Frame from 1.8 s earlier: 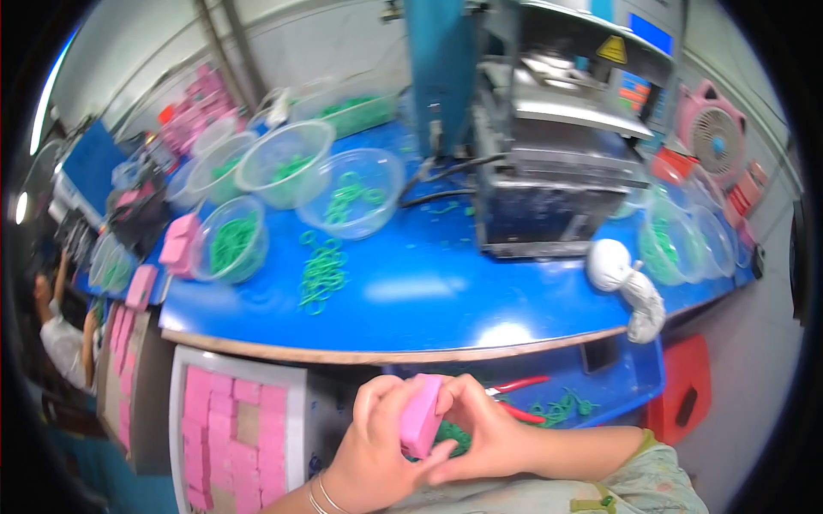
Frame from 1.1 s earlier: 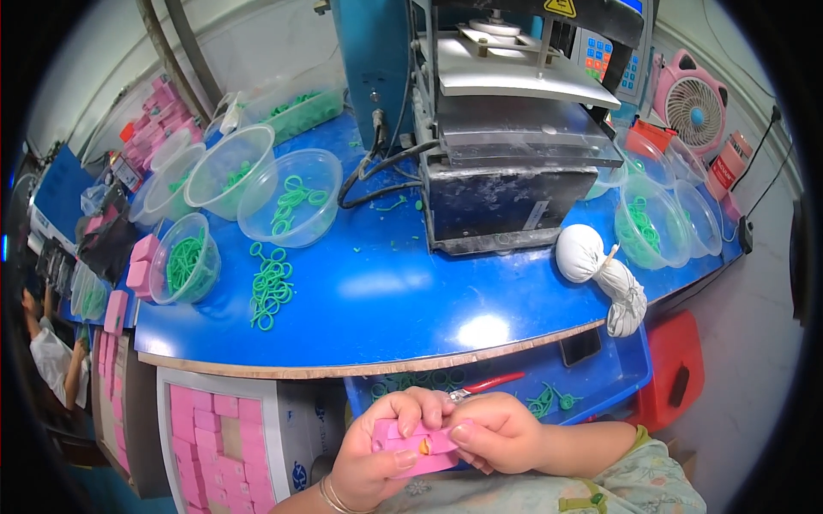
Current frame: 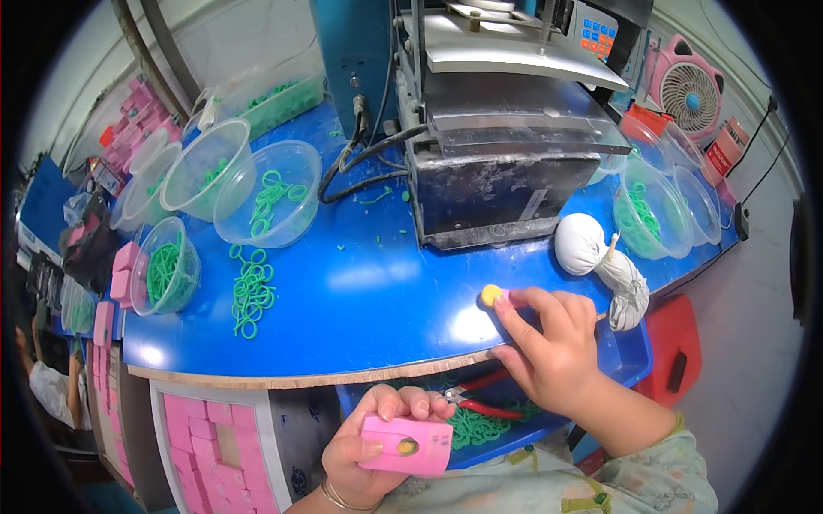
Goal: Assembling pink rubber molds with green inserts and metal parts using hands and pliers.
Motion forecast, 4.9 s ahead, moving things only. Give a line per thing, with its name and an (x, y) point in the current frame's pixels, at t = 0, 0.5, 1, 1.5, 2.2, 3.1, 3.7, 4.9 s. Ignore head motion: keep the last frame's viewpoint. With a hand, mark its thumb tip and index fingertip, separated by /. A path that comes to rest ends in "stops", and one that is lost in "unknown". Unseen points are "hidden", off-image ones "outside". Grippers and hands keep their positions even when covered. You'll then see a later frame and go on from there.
pink rubber mold: (406, 446) (445, 444) (450, 438) (434, 419) (433, 416) (440, 418) (438, 424) (414, 437)
green wax ring: hidden hidden hidden hidden (449, 421) (419, 420) (376, 410) hidden
left hand: (381, 447)/(384, 421) (446, 488)/(431, 405) (474, 476)/(438, 419) (419, 442)/(384, 420) (418, 428)/(409, 422) (416, 424)/(408, 423) (358, 404)/(378, 410) (419, 464)/(438, 404)
right hand: (497, 348)/(508, 306) (474, 434)/(437, 408) (438, 452)/(474, 432) (484, 402)/(436, 405) (487, 393)/(437, 403) (466, 416)/(438, 402) (466, 416)/(445, 405) (456, 479)/(435, 458)

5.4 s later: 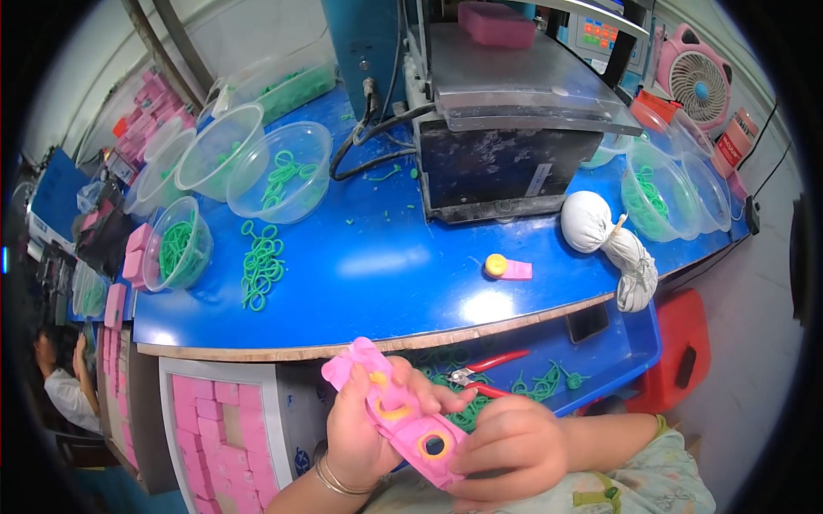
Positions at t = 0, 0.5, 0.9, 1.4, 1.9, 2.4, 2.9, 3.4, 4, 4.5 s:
pink rubber mold: (399, 415) (384, 424) (440, 393) (411, 441) (395, 429) (394, 425) (398, 416) (389, 421) (422, 431) (420, 449)
left hand: (348, 363)/(411, 390) (324, 429)/(378, 404) (408, 445)/(410, 388) (332, 437)/(427, 402) (349, 433)/(405, 399) (344, 418)/(410, 401) (394, 435)/(409, 389) (324, 410)/(391, 393) (345, 384)/(419, 393) (357, 389)/(440, 419)
right hand: (464, 489)/(468, 485) (441, 470)/(453, 426) (465, 421)/(456, 402) (472, 468)/(458, 462) (447, 463)/(422, 437) (416, 457)/(428, 441) (416, 440)/(421, 433) (422, 441)/(432, 427) (446, 423)/(462, 407) (472, 410)/(483, 403)

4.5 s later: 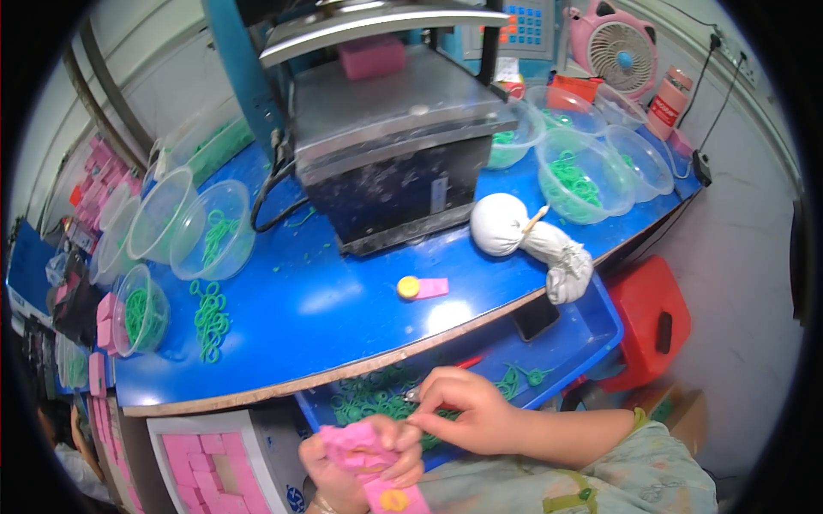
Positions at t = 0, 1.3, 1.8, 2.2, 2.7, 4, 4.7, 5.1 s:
pink rubber mold: (373, 469) (368, 460) (389, 489) (394, 488) (373, 461) (397, 452) (409, 465) (413, 463)
yellow plug with pink tab: (419, 288) (419, 288) (419, 288) (419, 288) (419, 288) (386, 436) (418, 462) (422, 461)
white knotted cloth pouch: (529, 239) (566, 282) (395, 441) (400, 449) (503, 234) (515, 241) stops
left hand: (305, 422)/(385, 439) (306, 404)/(364, 428) (332, 405)/(391, 421) (333, 402)/(393, 408) (322, 410)/(376, 440) (387, 448)/(388, 423) (416, 476)/(409, 446) (419, 477)/(411, 447)
right hand: (417, 427)/(426, 419) (573, 337)/(547, 276) (451, 440)/(420, 435) (458, 440)/(427, 435) (518, 265)/(517, 229) (431, 458)/(418, 432) (402, 427)/(413, 437) (392, 405)/(411, 434)

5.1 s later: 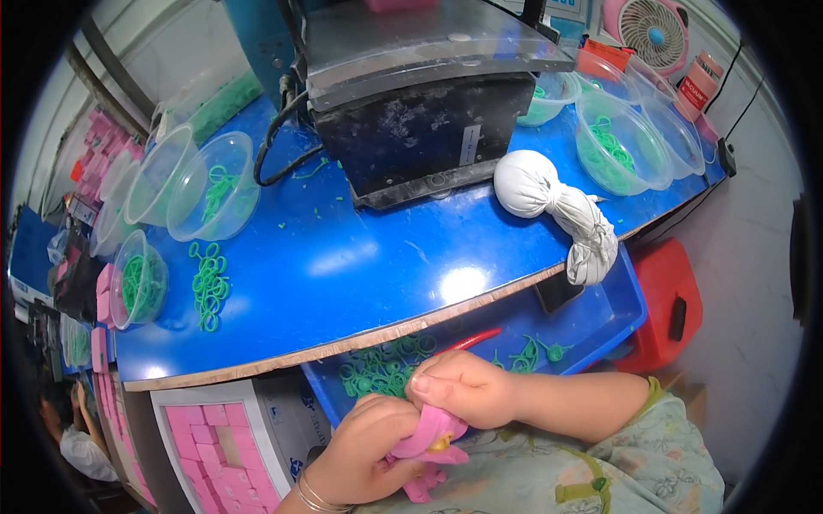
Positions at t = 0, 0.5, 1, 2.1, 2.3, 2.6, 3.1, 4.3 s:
pink rubber mold: (431, 445) (426, 440) (433, 452) (420, 437) (427, 441) (426, 438) (426, 441) (422, 425)
yellow plug with pink tab: (441, 443) (444, 446) (447, 449) (415, 422) (419, 429) (416, 423) hidden (419, 419)
left hand: (435, 459)/(429, 427) (422, 429)/(403, 406) (429, 463)/(425, 436) (414, 433)/(395, 402) (416, 439)/(400, 406) (428, 434)/(410, 399) (427, 432)/(421, 408) (416, 429)/(397, 386)
right hand: (412, 380)/(430, 411) (402, 408)/(429, 390) (408, 392)/(429, 419) (419, 440)/(420, 424) (430, 446)/(434, 428) (434, 444)/(430, 424) (433, 433)/(420, 406) (433, 416)/(420, 395)

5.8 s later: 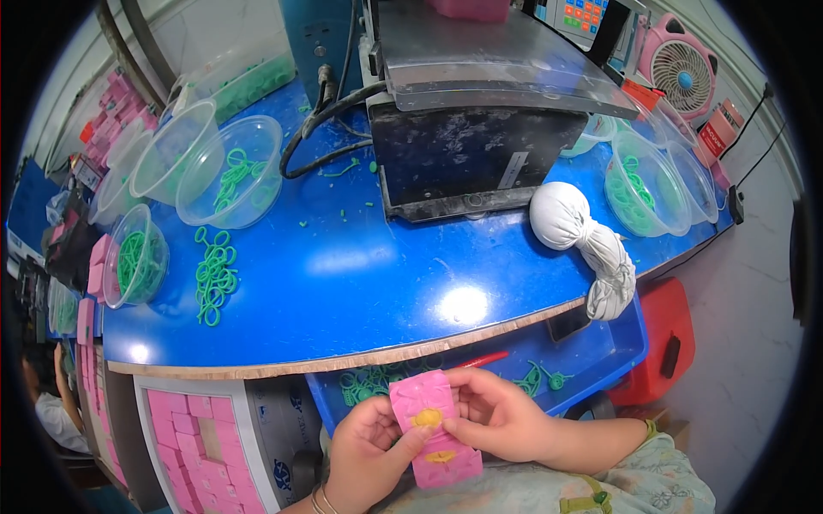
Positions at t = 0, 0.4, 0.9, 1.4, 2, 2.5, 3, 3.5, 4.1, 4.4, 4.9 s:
pink rubber mold: (435, 429) (436, 429) (424, 411) (425, 425) (465, 434) (449, 404) (430, 368) (408, 327) (459, 440) (529, 260) (494, 16)
pink rubber mold: (469, 9) (469, 9) (469, 9) (469, 9) (469, 9) (520, 7) (514, 378) (288, 324) (288, 324) (288, 324) (319, 293)
clear plastic plate: (496, 64) (496, 64) (496, 64) (496, 64) (496, 64) (497, 100) (475, 393) (461, 384) (474, 416) (541, 382) (533, 101)
left hand: (425, 428)/(412, 401) (427, 429)/(415, 394) (406, 421)/(413, 374) (432, 445)/(418, 401) (462, 453)/(458, 395) (337, 368)/(348, 287) (462, 395)/(441, 268) (428, 383)/(406, 311) (453, 465)/(459, 460) (350, 333)/(286, 273) (373, 308)/(307, 242)
right hand: (445, 427)/(425, 383) (444, 422)/(434, 397) (449, 439)/(442, 404) (442, 437)/(454, 408) (453, 454)/(450, 405) (591, 133)/(531, 160) (516, 455)/(445, 402) (509, 460)/(450, 413) (488, 465)/(459, 448) (627, 436)/(531, 390) (655, 121)/(561, 91)

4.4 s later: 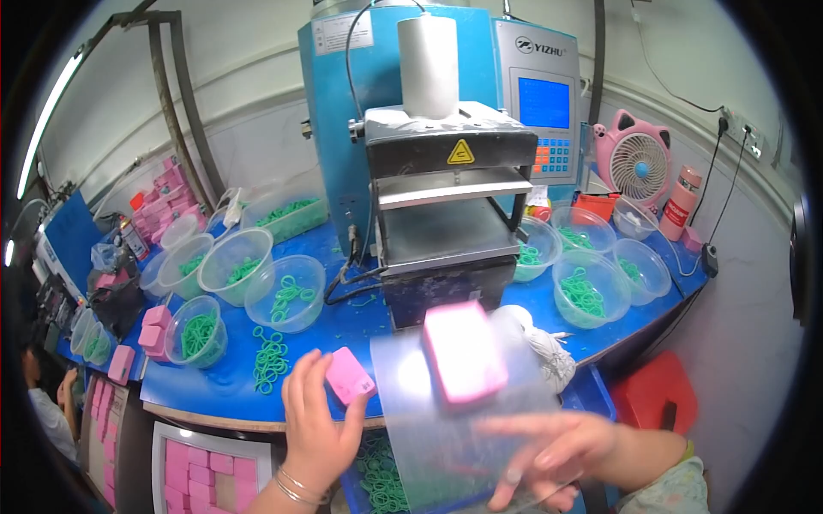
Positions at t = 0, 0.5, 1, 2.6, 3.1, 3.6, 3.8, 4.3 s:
pink rubber mold: (464, 352) (446, 212) hidden hidden hidden hidden hidden hidden
pink rubber mold: (348, 377) (350, 370) (350, 364) (288, 459) (220, 482) stops
pink rubber mold: outside outside outside outside (227, 511) (230, 506) (203, 490) (198, 489)
clear plastic plate: (469, 414) (465, 265) (456, 248) hidden hidden hidden hidden hidden
left hand: (366, 402)/(329, 360) (382, 393)/(339, 346) (385, 397)/(341, 348) (314, 470)/(299, 456) (240, 491)/(223, 483) (236, 497)/(234, 485) (216, 506)/(221, 498) outside/(210, 494)
right hand: (548, 455)/(476, 429) (541, 257)/(486, 252) (531, 248)/(502, 260) (564, 237)/(545, 251) unknown

